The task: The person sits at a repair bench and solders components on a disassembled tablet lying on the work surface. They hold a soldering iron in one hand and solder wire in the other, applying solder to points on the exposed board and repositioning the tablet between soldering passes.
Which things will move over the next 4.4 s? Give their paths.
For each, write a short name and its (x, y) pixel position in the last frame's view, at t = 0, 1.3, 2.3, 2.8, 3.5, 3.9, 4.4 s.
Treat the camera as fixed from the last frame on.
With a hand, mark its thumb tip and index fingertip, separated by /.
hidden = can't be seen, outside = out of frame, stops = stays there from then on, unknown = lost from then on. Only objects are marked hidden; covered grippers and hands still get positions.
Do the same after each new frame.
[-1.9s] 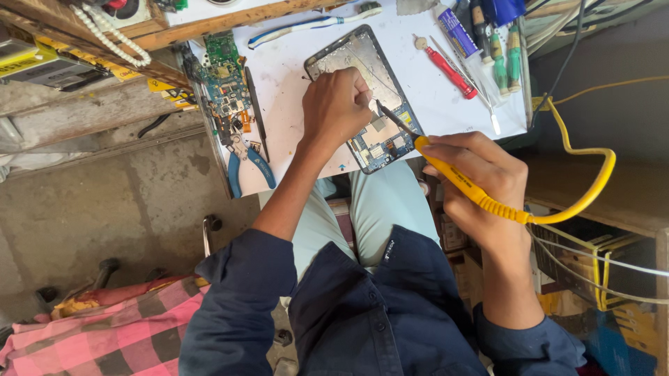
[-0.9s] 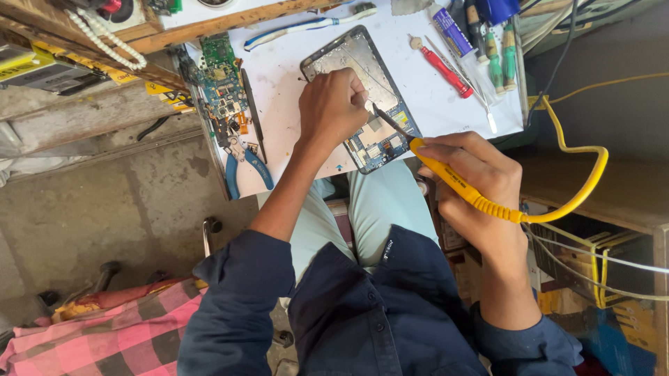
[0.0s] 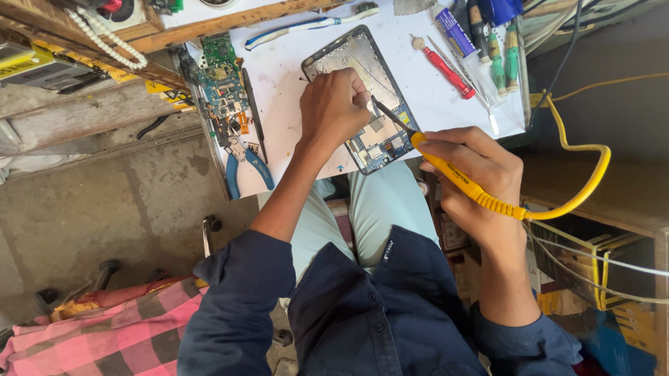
right hand: (436, 163)/(424, 141) (458, 186)/(422, 143) (462, 172)/(434, 146) (460, 167)/(431, 143) (458, 168)/(429, 139) (462, 175)/(427, 140) (460, 182)/(428, 144)

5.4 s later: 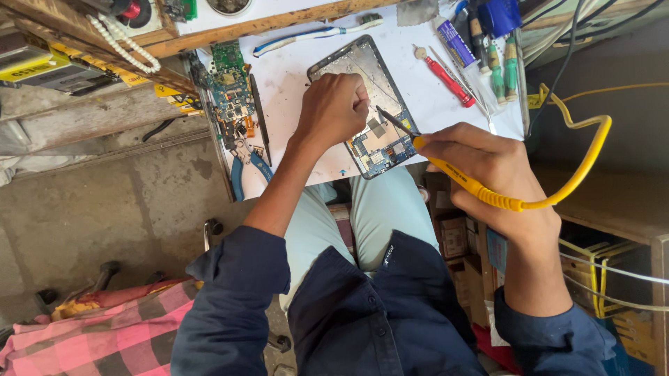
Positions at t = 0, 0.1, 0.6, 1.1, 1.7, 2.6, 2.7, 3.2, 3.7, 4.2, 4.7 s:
right hand: (461, 184)/(426, 146) (461, 181)/(428, 148) (464, 177)/(431, 144) (459, 174)/(426, 147) (447, 184)/(419, 156) (461, 191)/(430, 161) (460, 188)/(429, 158) (458, 185)/(427, 158) (454, 184)/(425, 155) (457, 176)/(430, 150) (457, 174)/(432, 150)

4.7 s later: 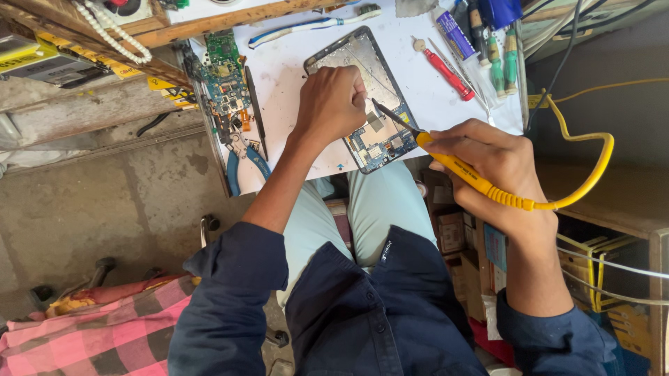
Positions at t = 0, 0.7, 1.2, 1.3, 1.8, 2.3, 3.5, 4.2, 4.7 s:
yellow soldering iron: (455, 166) (458, 168) (465, 168) (466, 168) (459, 167) (454, 170) (456, 178) (475, 171) (474, 174)
right hand: (455, 168)/(430, 144) (448, 165)/(434, 145) (448, 164)/(442, 142) (446, 162)/(440, 140) (446, 163)/(433, 140) (457, 175)/(427, 144) (465, 183)/(436, 154) (451, 164)/(451, 143) (445, 167)/(451, 147)

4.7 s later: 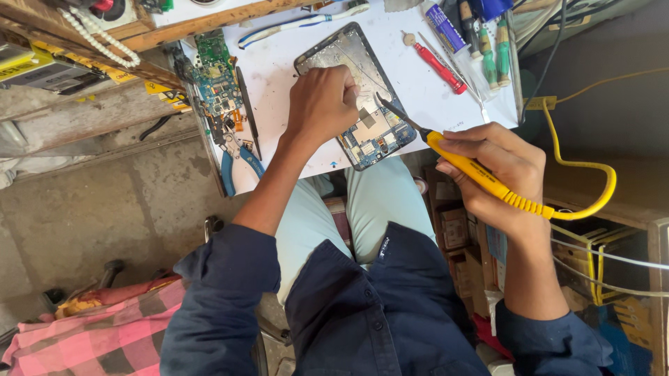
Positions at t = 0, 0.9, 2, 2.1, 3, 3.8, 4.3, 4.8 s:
yellow soldering iron: (469, 168) (451, 170) (439, 177) (443, 176) (436, 177) (436, 167) (438, 167) (441, 170)
right hand: (440, 162)/(445, 141) (435, 164)/(426, 143) (445, 184)/(422, 155) (448, 176)/(426, 151) (445, 189)/(418, 154) (430, 166)/(416, 142) (428, 166)/(419, 145) (438, 168)/(423, 147)

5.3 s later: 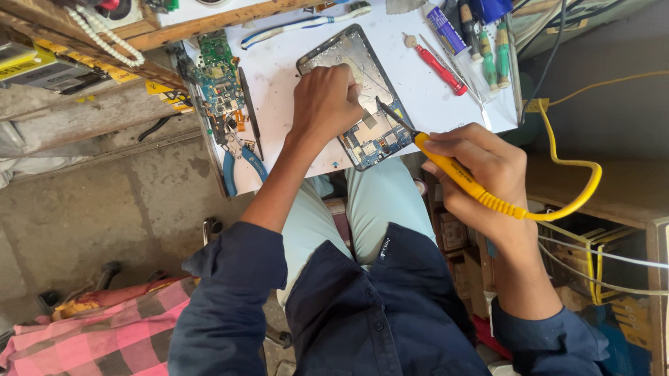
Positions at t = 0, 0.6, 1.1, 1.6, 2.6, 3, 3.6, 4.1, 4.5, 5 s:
thin solder wire: (364, 89) (364, 89) (363, 89) (363, 95) (370, 103) (371, 102) stops
left hand: (354, 91)/(348, 95) (354, 85)/(345, 92) (355, 87)/(345, 93) (355, 94)/(350, 95) (351, 116)/(358, 110) (353, 115)/(357, 113) (353, 111)/(358, 109) stops
right hand: (431, 163)/(430, 143) (428, 162)/(436, 142) (426, 163)/(433, 144) (433, 161)/(444, 142) (433, 166)/(438, 147) (433, 167)/(436, 146) (442, 168)/(432, 147) (451, 171)/(432, 148) (449, 168)/(437, 145) (446, 165)/(437, 146)

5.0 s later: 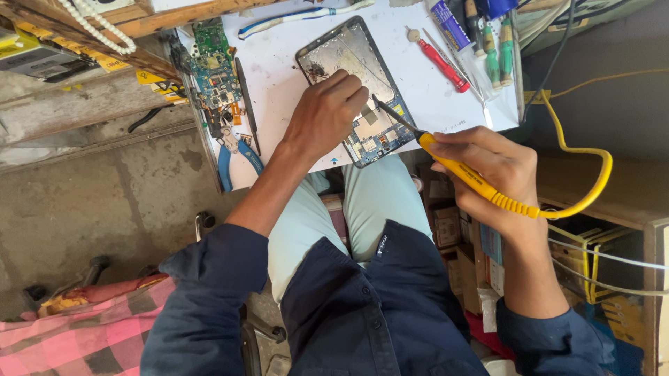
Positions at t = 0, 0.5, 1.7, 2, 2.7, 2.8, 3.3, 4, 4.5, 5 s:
yellow soldering iron: (458, 169) (457, 172) (454, 170) (453, 170) (447, 172) (446, 172) (442, 170) (439, 174) (421, 191) (416, 198)
right hand: (445, 163)/(437, 144) (453, 164)/(435, 145) (437, 162)/(432, 143) (441, 163)/(429, 142) (455, 176)/(425, 145) (456, 181)/(425, 147) (450, 169)/(421, 142) (445, 172)/(417, 142) (421, 191)/(404, 167) (426, 202)/(403, 173)

